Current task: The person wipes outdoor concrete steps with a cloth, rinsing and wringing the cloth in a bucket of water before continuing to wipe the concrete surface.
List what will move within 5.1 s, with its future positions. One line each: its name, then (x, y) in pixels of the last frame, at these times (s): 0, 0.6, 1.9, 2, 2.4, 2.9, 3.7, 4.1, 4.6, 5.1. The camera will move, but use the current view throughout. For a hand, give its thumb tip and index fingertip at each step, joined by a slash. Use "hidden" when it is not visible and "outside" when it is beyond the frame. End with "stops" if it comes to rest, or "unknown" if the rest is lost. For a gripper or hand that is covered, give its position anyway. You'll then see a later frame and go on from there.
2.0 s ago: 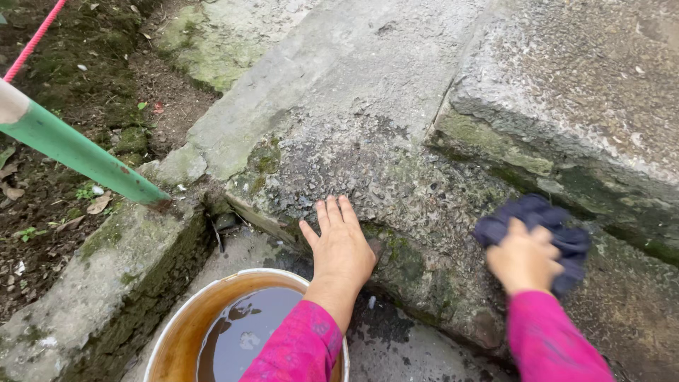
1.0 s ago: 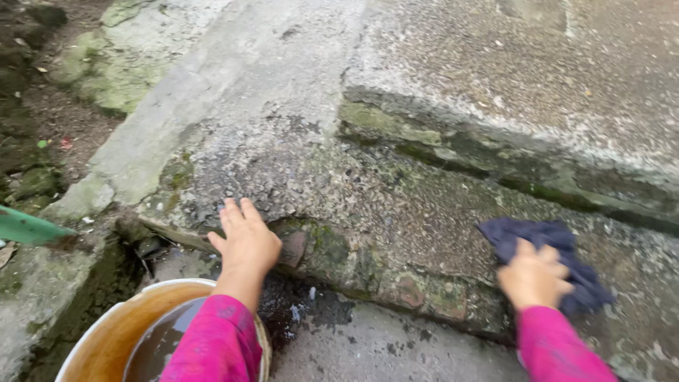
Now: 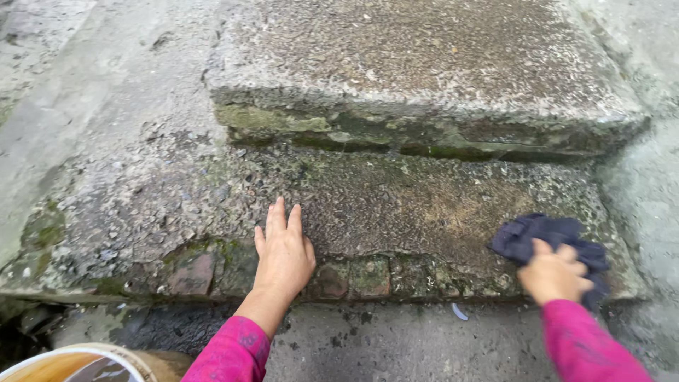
dark navy cloth: (552, 246) (453, 218) (588, 203) (590, 220) (462, 215) (535, 240) (323, 248) (530, 223) (288, 209) (481, 210)
left hand: (302, 241)/(292, 206) (346, 240)/(344, 204) (354, 232)/(355, 196) (352, 234)/(353, 196) (352, 243)/(355, 203) (325, 252)/(324, 212) (285, 261)/(277, 220) (265, 260)/(255, 220) (243, 261)/(236, 220) (239, 263)/(231, 221)
right hand: (525, 269)/(538, 237) (479, 243)/(458, 223) (587, 226)/(585, 208) (581, 243)/(586, 227) (436, 242)/(434, 213) (553, 277)/(537, 245) (344, 291)/(328, 282) (516, 242)/(528, 214) (300, 249)/(274, 222) (465, 229)/(468, 206)

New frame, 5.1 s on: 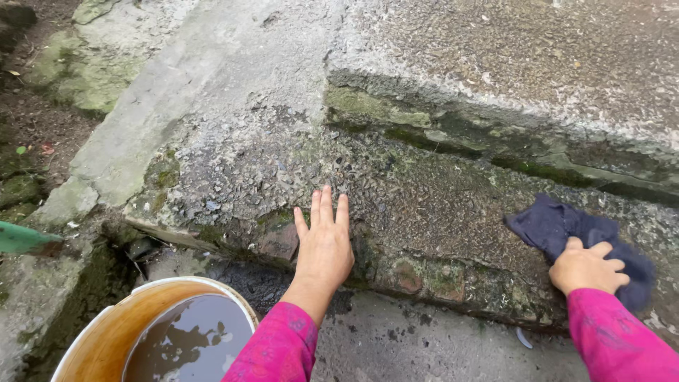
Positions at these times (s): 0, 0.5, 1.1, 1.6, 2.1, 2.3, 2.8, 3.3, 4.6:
dark navy cloth: (578, 240) (370, 177) (549, 224) (414, 204) (602, 257) (634, 264) (529, 212) (670, 239) outside
left hand: (336, 235)/(338, 194) (333, 229)/(331, 193) (328, 233)/(327, 192) (327, 236)/(331, 197) (345, 245)/(346, 213) (376, 264)/(377, 231) (500, 274)/(501, 242) (511, 282)/(511, 250) (579, 301)/(573, 264)
right hand: (555, 256)/(562, 234) (346, 203)/(342, 182) (551, 257)/(539, 225) (402, 237)/(382, 211) (611, 291)/(594, 256) (594, 275)/(597, 253) (537, 233)/(526, 222) (624, 255)/(623, 229) outside/(670, 225)

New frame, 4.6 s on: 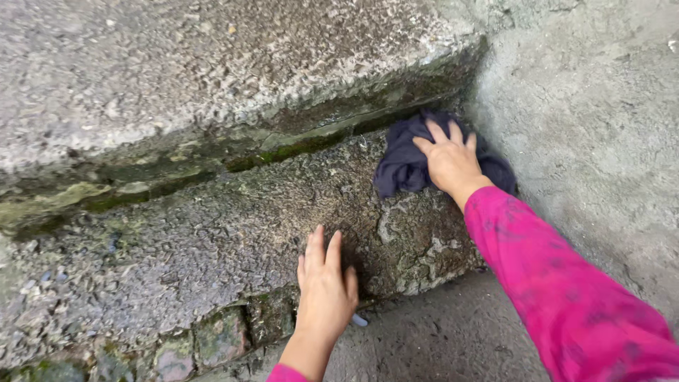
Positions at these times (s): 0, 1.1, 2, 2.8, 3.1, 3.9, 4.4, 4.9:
dark navy cloth: (433, 155) (436, 165) (465, 158) (433, 166) (383, 176) (370, 175) (121, 268) (293, 216)
left hand: (348, 271)/(332, 236) (375, 264)/(343, 222) (377, 268)/(344, 223) (373, 269)/(341, 222) (374, 271)/(343, 223) (146, 322)/(98, 292) (101, 363)/(55, 327) outside/(12, 368)
right hand: (437, 156)/(415, 134) (446, 158)/(469, 125) (463, 182)/(462, 148) (469, 196)/(451, 165) (373, 209)/(372, 164) (338, 201)/(352, 155) (193, 279)/(144, 279) (261, 231)/(273, 185)

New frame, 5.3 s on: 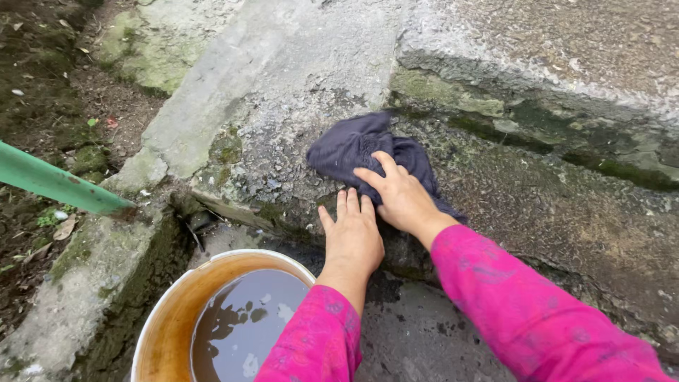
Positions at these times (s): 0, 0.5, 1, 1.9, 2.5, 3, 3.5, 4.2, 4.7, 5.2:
dark navy cloth: (373, 160) (605, 201) (401, 183) (522, 181) (562, 180) (521, 169) (465, 170) (453, 175) (665, 223) outside
left hand: (368, 231)/(362, 192) (391, 242)/(388, 196) (376, 241)/(371, 200) (388, 244)/(392, 196) (389, 248)/(391, 202) (390, 245)/(392, 200) (387, 249)/(384, 207) (376, 244)/(369, 206) (405, 257)/(410, 216) (544, 299)/(545, 252)
right hand: (391, 201)/(369, 166) (597, 250)/(600, 209) (397, 235)/(382, 197) (477, 209)/(500, 172) (597, 221)/(581, 204) (479, 197)/(490, 161) (527, 212)/(495, 192) (449, 226)/(435, 187) outside (656, 254)/(673, 217)

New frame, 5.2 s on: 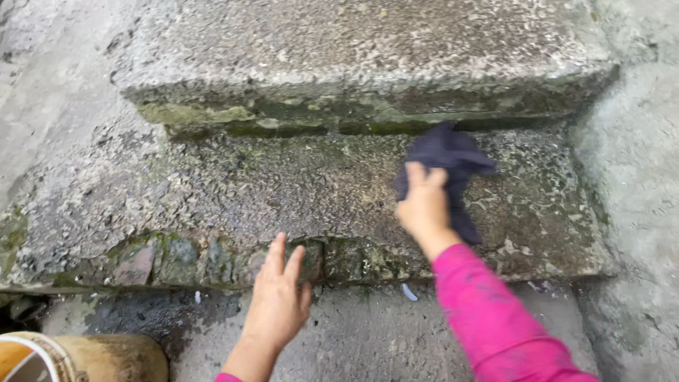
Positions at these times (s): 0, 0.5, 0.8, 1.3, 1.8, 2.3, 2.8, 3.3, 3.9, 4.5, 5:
dark navy cloth: (446, 172) (437, 174) (562, 186) (390, 208) (540, 194) (347, 192) (535, 145) (335, 186) (527, 166) (302, 207) (479, 185)
left hand: (301, 287)/(294, 244) (359, 287)/(358, 244) (367, 290)/(367, 249) (368, 297)/(365, 260) (366, 297)/(364, 259) (357, 299)/(354, 259) (353, 300)/(347, 263) (346, 307)/(341, 268) (310, 341)/(303, 301) (290, 347)/(282, 304) (256, 315)/(245, 280)
right hand: (412, 204)/(411, 168) (486, 208)/(464, 190) (547, 240)/(548, 201) (397, 258)/(372, 237) (546, 250)/(542, 214) (362, 226)/(343, 216) (520, 177)/(524, 163) (346, 227)/(328, 216) (494, 202)/(504, 168) (348, 229)/(329, 224) (428, 202)/(433, 171)

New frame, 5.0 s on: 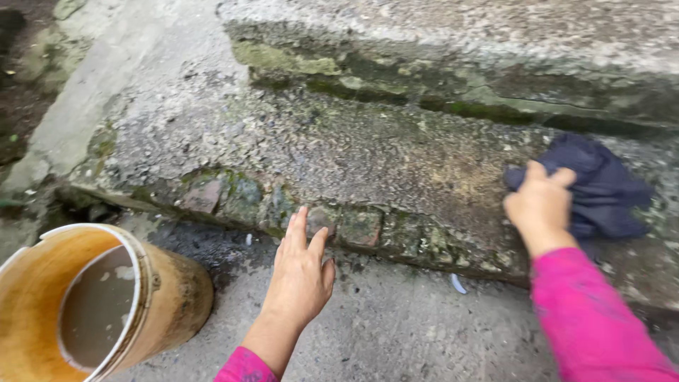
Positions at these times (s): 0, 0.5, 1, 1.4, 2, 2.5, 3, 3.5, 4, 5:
dark navy cloth: (587, 188) (311, 148) (586, 191) (393, 226) (78, 333) (162, 305) (68, 289) outside (135, 306) outside
left hand: (327, 265)/(322, 229) (295, 281)/(288, 243) (250, 279)/(264, 240) (90, 293)/(71, 250) (40, 316)/(43, 279) (149, 343)/(151, 306) (107, 310)/(93, 263) (102, 313)/(105, 274) (131, 347)/(142, 321) (57, 313)/(45, 274)
right hand: (516, 195)/(531, 164) (339, 192)/(310, 183) (619, 260)/(597, 225) (428, 219)/(410, 167) (77, 294)/(65, 283) (191, 307)/(190, 300) (34, 278)/(10, 269) outside (142, 316)/(128, 297) outside

